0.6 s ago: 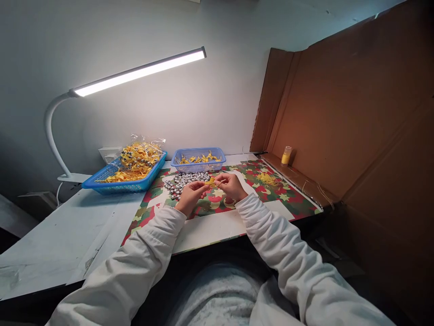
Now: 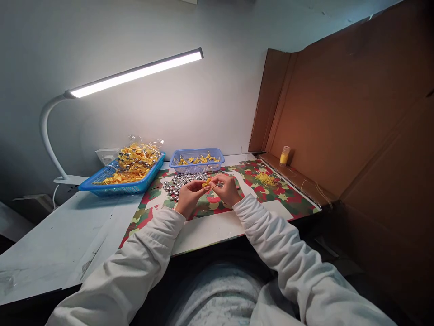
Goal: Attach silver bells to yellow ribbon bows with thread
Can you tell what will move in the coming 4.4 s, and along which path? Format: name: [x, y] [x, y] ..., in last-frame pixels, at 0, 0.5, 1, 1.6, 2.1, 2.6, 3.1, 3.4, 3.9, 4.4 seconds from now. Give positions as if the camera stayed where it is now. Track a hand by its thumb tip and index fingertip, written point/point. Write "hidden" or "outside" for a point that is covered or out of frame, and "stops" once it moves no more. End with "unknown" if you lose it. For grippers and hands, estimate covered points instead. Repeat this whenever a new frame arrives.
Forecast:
yellow ribbon bow: [207, 185] [209, 183] [207, 186] [205, 187] [204, 188] [203, 187] [203, 186] [200, 184] [200, 179] [204, 182]
left hand: [212, 188]/[208, 184] [210, 186]/[207, 185] [209, 190]/[208, 191] [207, 188]/[197, 186] [208, 189]/[199, 187] [208, 189]/[197, 187] [206, 188]/[204, 186] [204, 187]/[204, 184] [198, 181]/[198, 177] [205, 185]/[200, 181]
right hand: [210, 183]/[210, 187] [208, 186]/[213, 192] [208, 187]/[207, 189] [208, 183]/[209, 188] [206, 189]/[204, 185] [207, 185]/[207, 190] [216, 174]/[216, 178] [213, 178]/[213, 181] [208, 184]/[208, 186] [211, 181]/[210, 183]

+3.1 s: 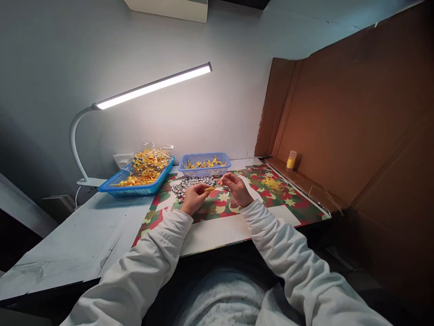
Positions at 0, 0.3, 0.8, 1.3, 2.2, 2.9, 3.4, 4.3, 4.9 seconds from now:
left hand: [213, 192]/[211, 189] [211, 190]/[211, 188] [206, 185]/[205, 180] [212, 189]/[208, 185] [215, 191]/[211, 190] [211, 189]/[207, 186] stops
right hand: [223, 178]/[222, 182] [220, 182]/[220, 185] [215, 188]/[214, 190] [218, 185]/[216, 187] [216, 188]/[212, 190] [220, 189]/[217, 191] stops

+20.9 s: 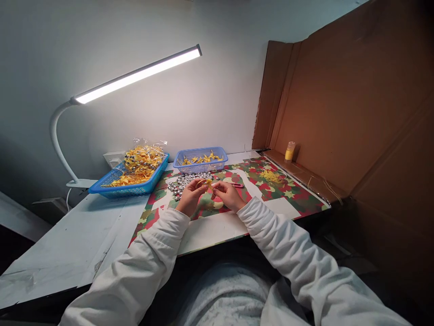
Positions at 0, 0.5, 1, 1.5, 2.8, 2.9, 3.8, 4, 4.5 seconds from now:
yellow ribbon bow: [209, 183] [209, 183] [210, 185] [210, 184] [210, 186] [209, 184] [206, 136] [207, 139] [206, 143]
left hand: [209, 187]/[206, 182] [210, 187]/[207, 182] [210, 188]/[207, 185] [210, 188]/[207, 185] [209, 188]/[205, 185] [208, 187]/[204, 185] [203, 135]/[197, 145] [204, 140]/[198, 146] [206, 144]/[202, 146]
right hand: [210, 189]/[213, 190] [213, 189]/[213, 191] [216, 189]/[214, 192] [216, 189]/[214, 192] [216, 187]/[213, 190] [216, 186]/[213, 189] [211, 133]/[209, 136] [210, 136]/[208, 137] [210, 140]/[209, 144]

